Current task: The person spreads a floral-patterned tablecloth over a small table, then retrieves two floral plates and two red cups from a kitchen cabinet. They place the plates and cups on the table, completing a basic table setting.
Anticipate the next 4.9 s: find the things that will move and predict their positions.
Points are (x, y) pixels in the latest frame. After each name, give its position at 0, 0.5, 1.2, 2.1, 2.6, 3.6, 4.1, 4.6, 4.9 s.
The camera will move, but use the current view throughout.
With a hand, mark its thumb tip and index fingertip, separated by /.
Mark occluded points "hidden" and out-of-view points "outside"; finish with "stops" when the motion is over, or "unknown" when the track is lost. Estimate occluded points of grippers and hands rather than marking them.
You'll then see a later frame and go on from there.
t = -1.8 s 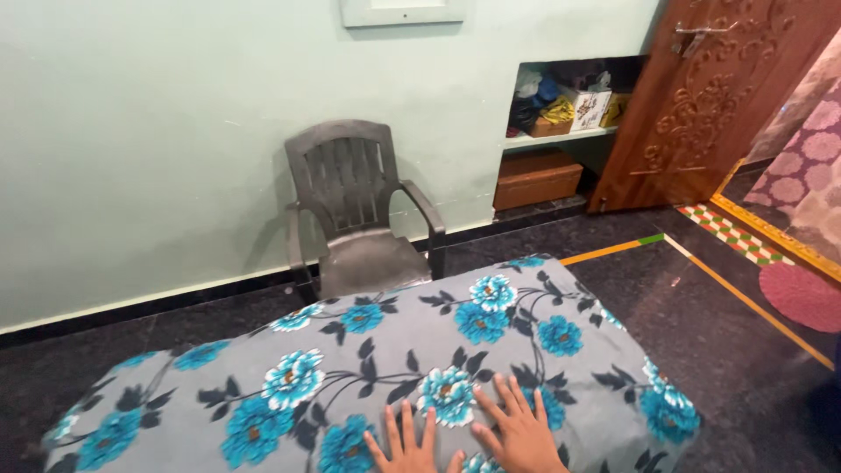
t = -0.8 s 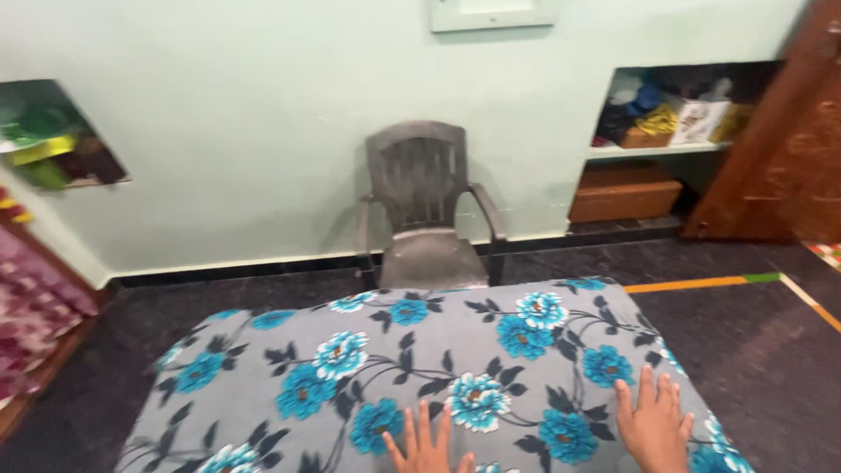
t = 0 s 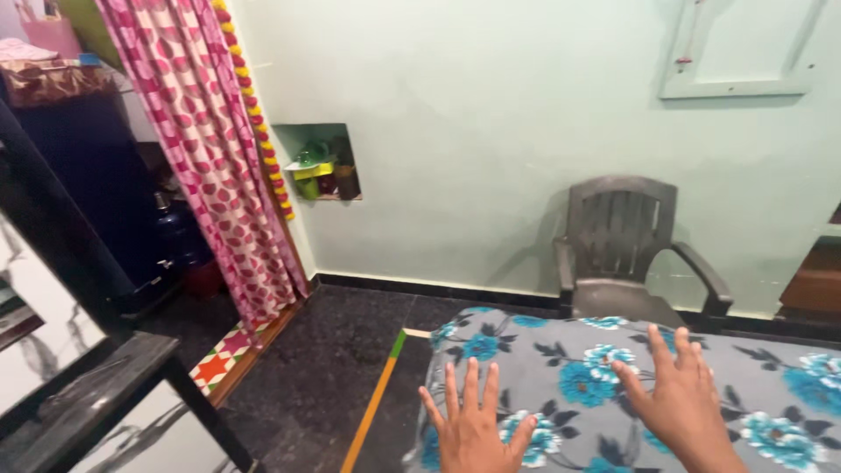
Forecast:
left hand: (532, 424)/(488, 368) (404, 383)/(377, 333) (325, 257)/(309, 227) (198, 153)/(174, 137) (122, 148)/(98, 136) (37, 161)/(15, 158) outside outside outside
right hand: (619, 373)/(656, 331) (483, 346)/(516, 306) (371, 252)/(392, 222) (208, 161)/(210, 137) (133, 162)/(122, 145) (39, 165)/(22, 162) outside outside outside

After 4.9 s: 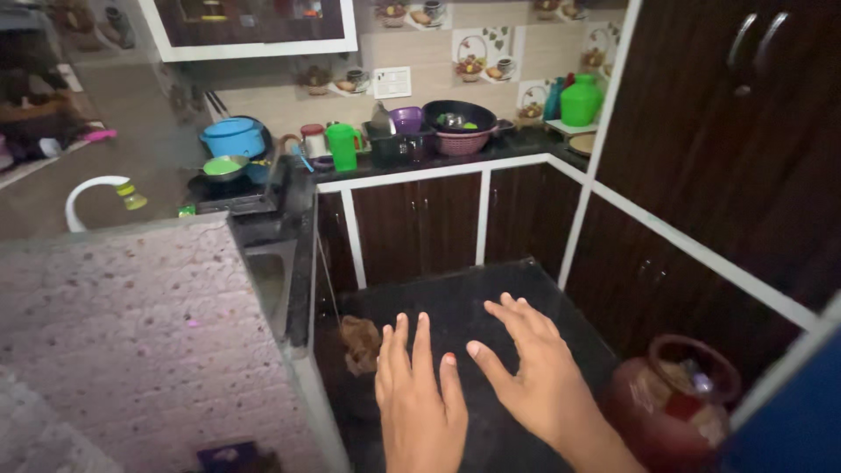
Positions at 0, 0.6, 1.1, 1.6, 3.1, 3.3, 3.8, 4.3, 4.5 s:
dark wooden cabinet door with white inner face: (673, 105) (673, 105) (673, 105) (673, 105) outside outside (702, 7) (706, 1) outside
dark wooden cabinet door with lock: (782, 151) (782, 151) (782, 151) (782, 151) outside outside outside outside outside
left hand: (446, 361)/(418, 320) (498, 182)/(484, 164) (564, 118)/(557, 104) (637, 76)/(641, 60) (747, 64)/(758, 25) (755, 67)/(768, 22) (759, 47)/(764, 59) (776, 41)/(783, 51) (775, 48)/(781, 56)
right hand: (474, 353)/(491, 306) (513, 183)/(524, 163) (580, 121)/(593, 106) (649, 83)/(671, 66) (780, 54)/(792, 63) (786, 46)/(798, 55) (774, 51)/(783, 59) (785, 49)/(795, 56) (781, 55)/(791, 61)

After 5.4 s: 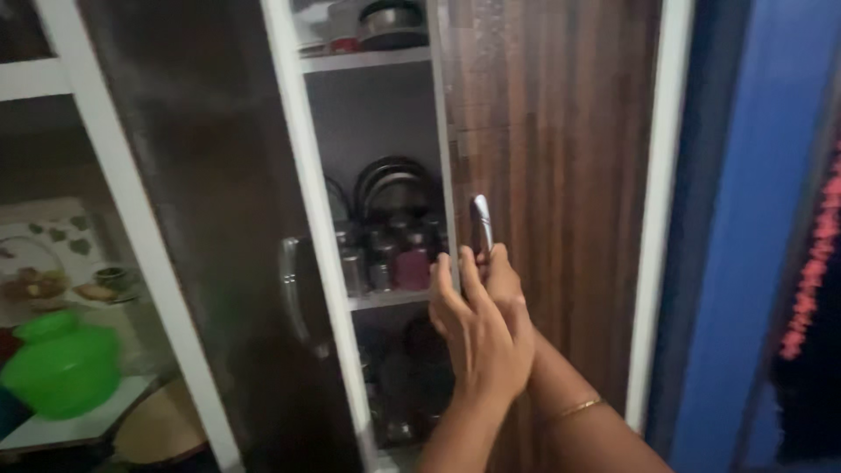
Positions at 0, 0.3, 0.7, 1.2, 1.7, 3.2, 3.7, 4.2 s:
dark wooden cabinet door with white inner face: (217, 223) (217, 223) (217, 223) (217, 223) (217, 223) outside outside outside
dark wooden cabinet door with lock: (552, 210) (581, 206) (721, 293) (767, 379) (724, 348) stops
left hand: (509, 292)/(447, 253) (617, 273)/(541, 222) outside outside (166, 420)/(98, 354) outside (138, 407)/(141, 350) (280, 296)/(269, 263)
right hand: (486, 254)/(481, 266) (590, 293)/(608, 258) (816, 341)/outside outside (254, 392)/(307, 301) outside (165, 393)/(163, 322) (286, 295)/(284, 244)

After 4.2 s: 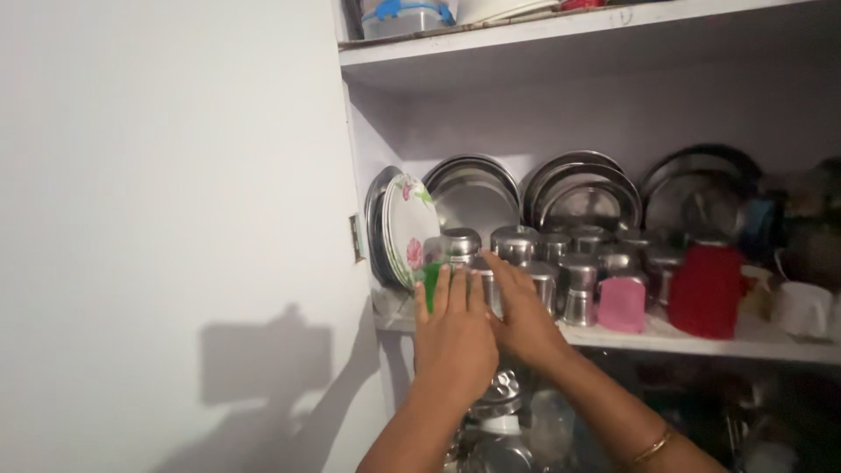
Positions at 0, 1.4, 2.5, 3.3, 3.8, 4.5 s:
white plate with pink flowers: (414, 230) (406, 212) (458, 157) (625, 326) (761, 434) outside
left hand: (483, 319)/(472, 275) (419, 250)/(400, 207) (432, 212)/(427, 187) (560, 346)/(536, 325) (634, 418)/(630, 408) outside
right hand: (481, 314)/(487, 252) (411, 192)/(399, 174) (492, 140)/(501, 100) (721, 312)/(716, 298) outside outside

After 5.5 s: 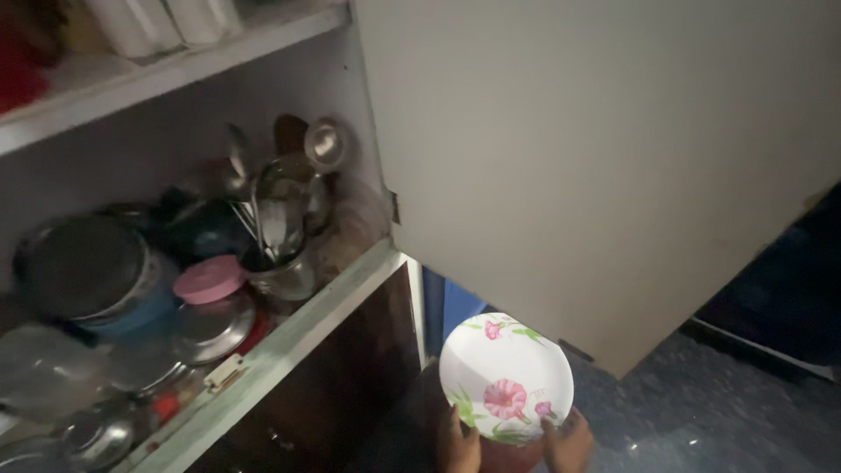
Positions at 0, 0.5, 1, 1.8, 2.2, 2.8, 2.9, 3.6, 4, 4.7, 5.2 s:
white plate with pink flowers: (507, 378) (518, 345) stops
left hand: (480, 417)/(457, 392) (417, 364)/(372, 308) unknown
right hand: (535, 409)/(570, 392) (426, 343)/(454, 289) outside unknown

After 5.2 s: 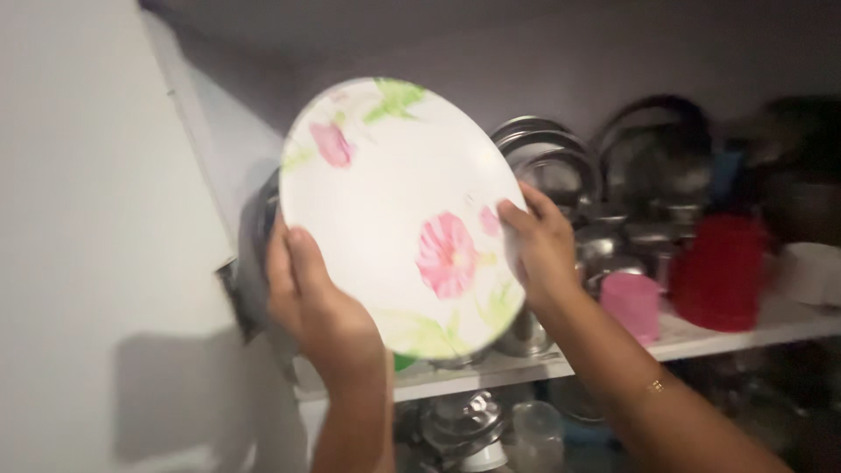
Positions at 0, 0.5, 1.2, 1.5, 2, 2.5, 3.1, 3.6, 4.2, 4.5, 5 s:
white plate with pink flowers: (405, 221) (718, 369) outside outside outside outside outside hidden hidden hidden hidden
left hand: (298, 235)/(305, 200) (588, 367)/(581, 344) outside outside outside outside outside unknown
right hand: (504, 208)/(510, 189) outside outside outside outside outside unknown

